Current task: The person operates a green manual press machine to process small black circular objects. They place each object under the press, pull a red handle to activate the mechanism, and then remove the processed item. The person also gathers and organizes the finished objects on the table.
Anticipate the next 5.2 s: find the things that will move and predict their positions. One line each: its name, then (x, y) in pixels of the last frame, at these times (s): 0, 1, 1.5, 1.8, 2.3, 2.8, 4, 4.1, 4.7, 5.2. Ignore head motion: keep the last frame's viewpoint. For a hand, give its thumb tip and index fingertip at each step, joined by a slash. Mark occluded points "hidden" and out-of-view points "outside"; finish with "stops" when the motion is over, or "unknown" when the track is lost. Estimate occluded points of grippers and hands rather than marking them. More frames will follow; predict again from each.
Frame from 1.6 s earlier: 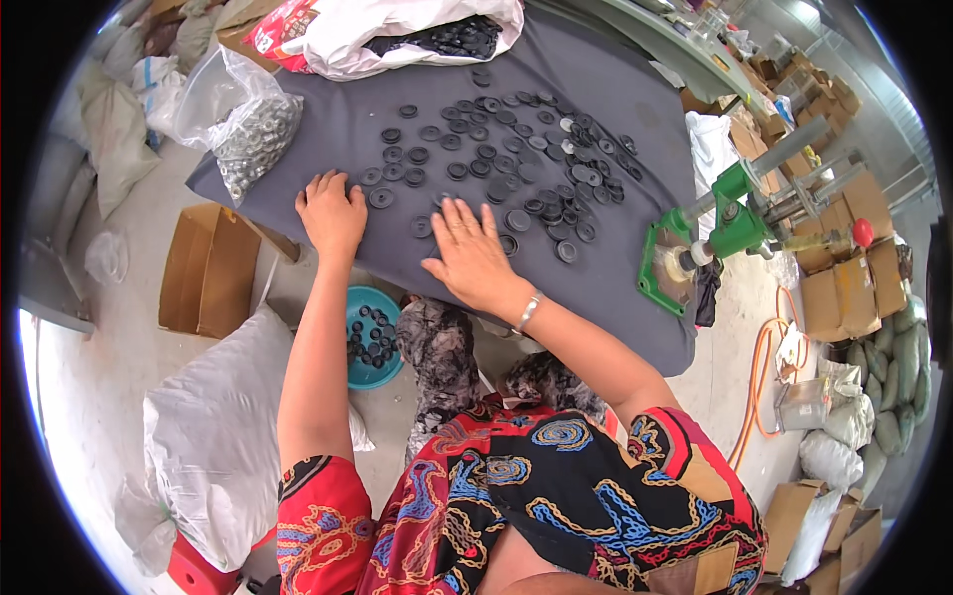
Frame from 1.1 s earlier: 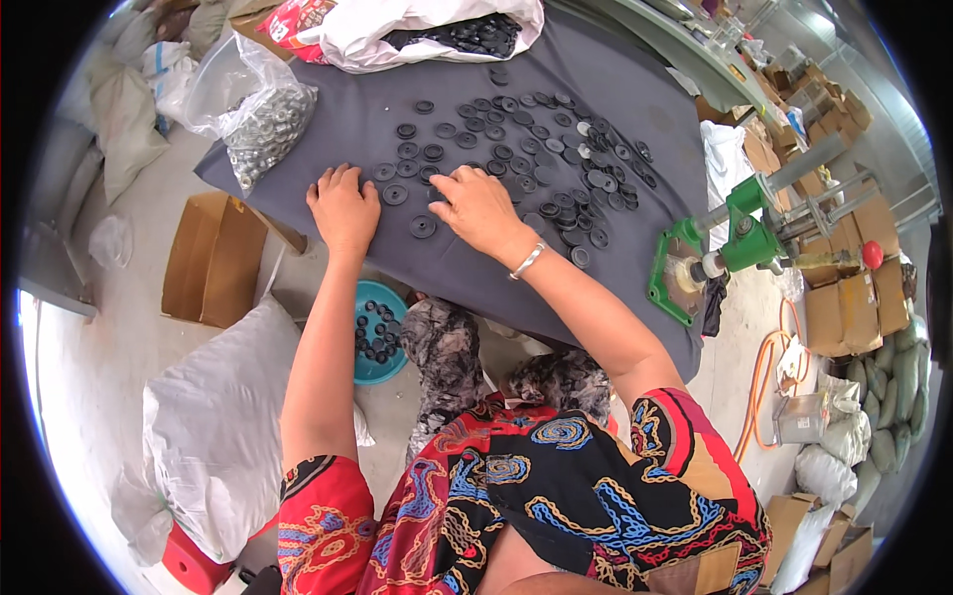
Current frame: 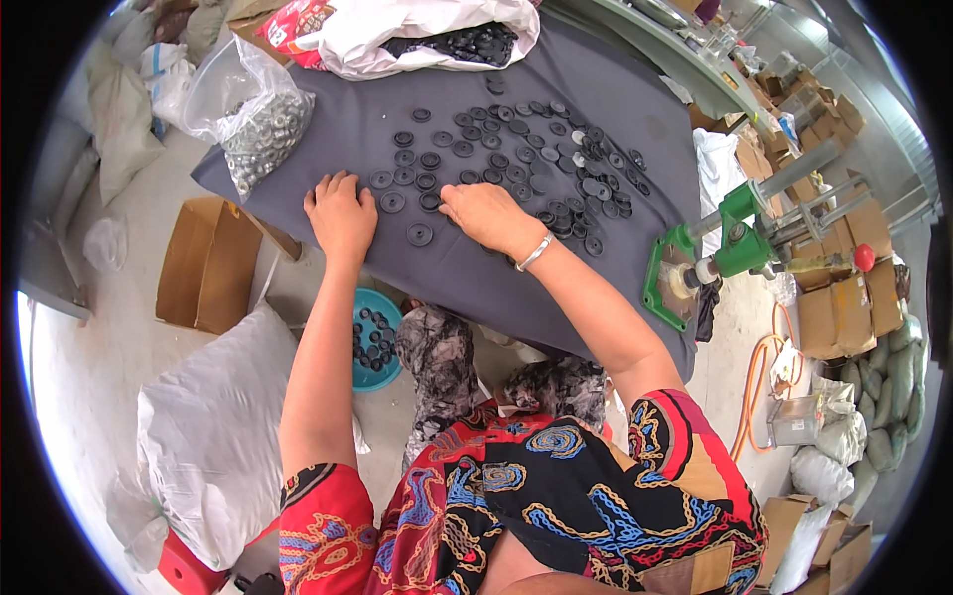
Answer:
black round button: (494, 85) (494, 85) (494, 85) (494, 85) (493, 83) (451, 98) (437, 90) stops
black round button: hidden hidden hidden hidden hidden (493, 76) (485, 82) (483, 83) (473, 91) (473, 91)
right hand: (442, 214)/(455, 207) (509, 151)/(513, 142) (512, 116)/(511, 114) (443, 116)/(441, 112) (495, 98)/(495, 88) (453, 102)/(448, 100) (478, 90)/(484, 87) (472, 91)/(482, 81) (478, 109)/(480, 97) (496, 117)/(495, 109)

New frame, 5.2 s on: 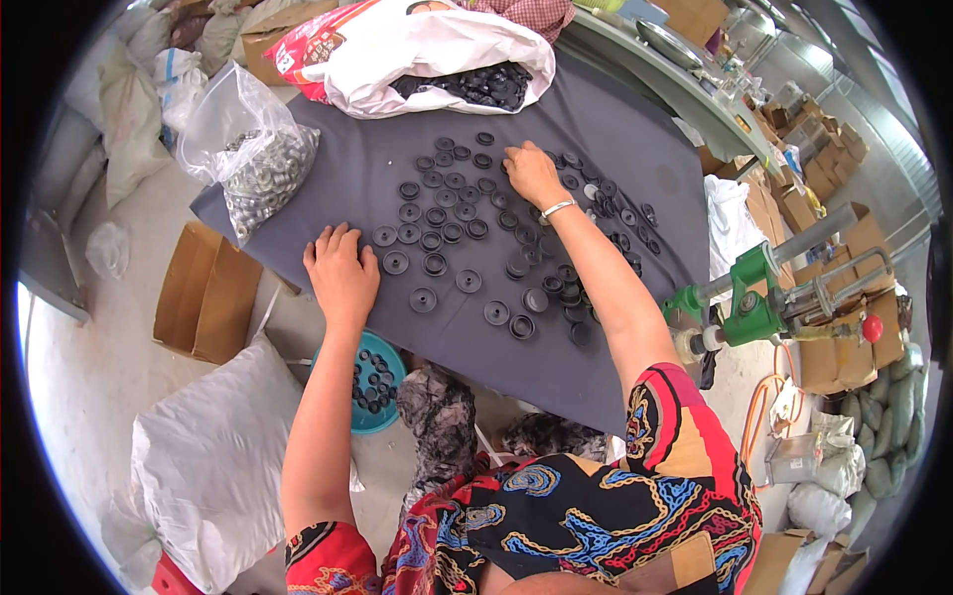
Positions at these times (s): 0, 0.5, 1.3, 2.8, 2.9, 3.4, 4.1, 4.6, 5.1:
black round button: hidden hidden hidden (528, 296) (529, 295) (481, 273) (486, 274) (486, 274) hidden
right hand: (507, 165)/(506, 156) (498, 186)/(485, 180) (513, 264)/(514, 239) (536, 308)/(528, 285) (539, 306)/(531, 284) (487, 273)/(485, 255) (543, 267)/(543, 243) (496, 254)/(501, 241) (551, 165)/(545, 147)

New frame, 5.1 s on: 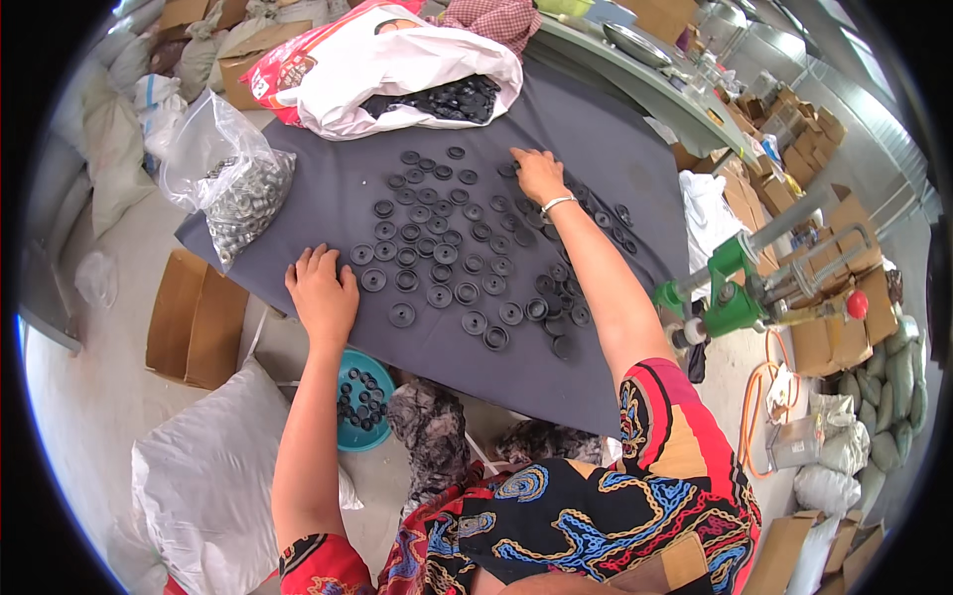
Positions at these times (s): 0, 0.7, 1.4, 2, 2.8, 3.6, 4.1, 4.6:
right hand: (521, 174)/(515, 157) (498, 173)/(502, 168) (507, 173)/(507, 165) (516, 154)/(514, 149) (545, 233)/(549, 222) (519, 246)/(524, 229) (521, 179)/(521, 179) (530, 185)/(534, 174)

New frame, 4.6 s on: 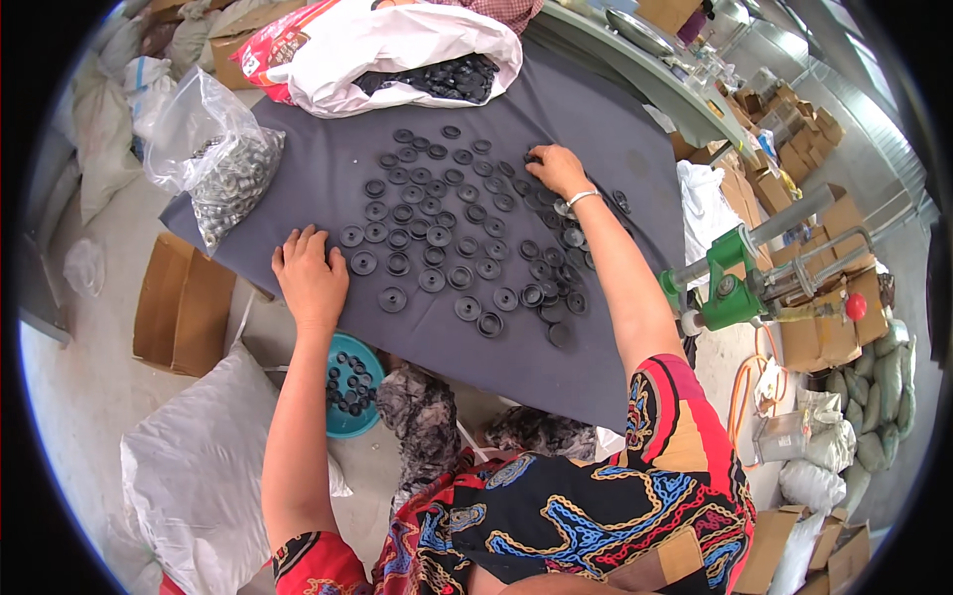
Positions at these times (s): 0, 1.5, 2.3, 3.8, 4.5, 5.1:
black round button: hidden hidden hidden hidden (541, 299) (522, 330)
right hand: (529, 168)/(533, 156) (559, 189)/(558, 187) (528, 253)/(529, 246) (549, 335)/(556, 323) (533, 294)/(538, 283) (533, 291)/(529, 289)

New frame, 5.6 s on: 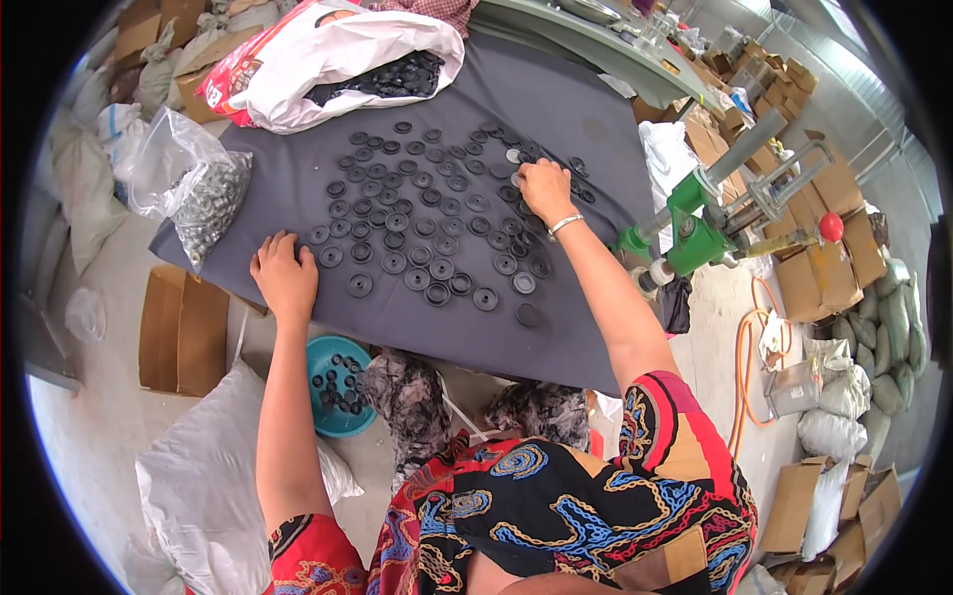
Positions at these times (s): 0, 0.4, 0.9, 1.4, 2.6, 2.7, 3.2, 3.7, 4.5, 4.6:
pale grey round disc: (512, 155) (512, 155) (512, 155) (499, 148) (495, 150) (497, 150) (491, 142) (484, 134) (524, 85) (526, 66)
pale grey round disc: (517, 178) (520, 182) (523, 154) hidden hidden hidden hidden (487, 147) (519, 94) (511, 84)
right hand: (521, 179)/(521, 175) (522, 183)/(523, 181) (528, 153)/(529, 152) (517, 160)/(513, 153) (501, 156)/(497, 148) (502, 155)/(498, 148) (490, 154)/(501, 148) (482, 140)/(484, 144) (525, 95)/(534, 90) (506, 112)/(512, 101)

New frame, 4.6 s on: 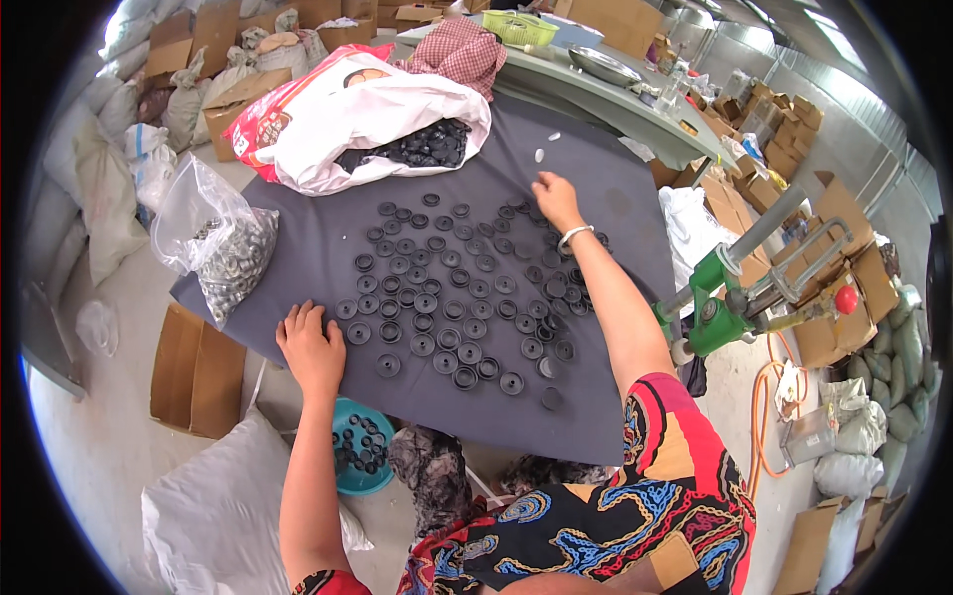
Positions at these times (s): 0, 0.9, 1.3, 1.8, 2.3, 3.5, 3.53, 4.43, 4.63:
pale grey round disc: (554, 135) (512, 112) stops
right hand: (535, 184)/(540, 172) (520, 192)/(512, 186) (493, 194)/(497, 186) (460, 207)/(476, 189) (544, 214)/(543, 212) (525, 248)/(521, 239) (525, 249)/(521, 240) (535, 219)/(535, 216) (553, 248)/(554, 238)

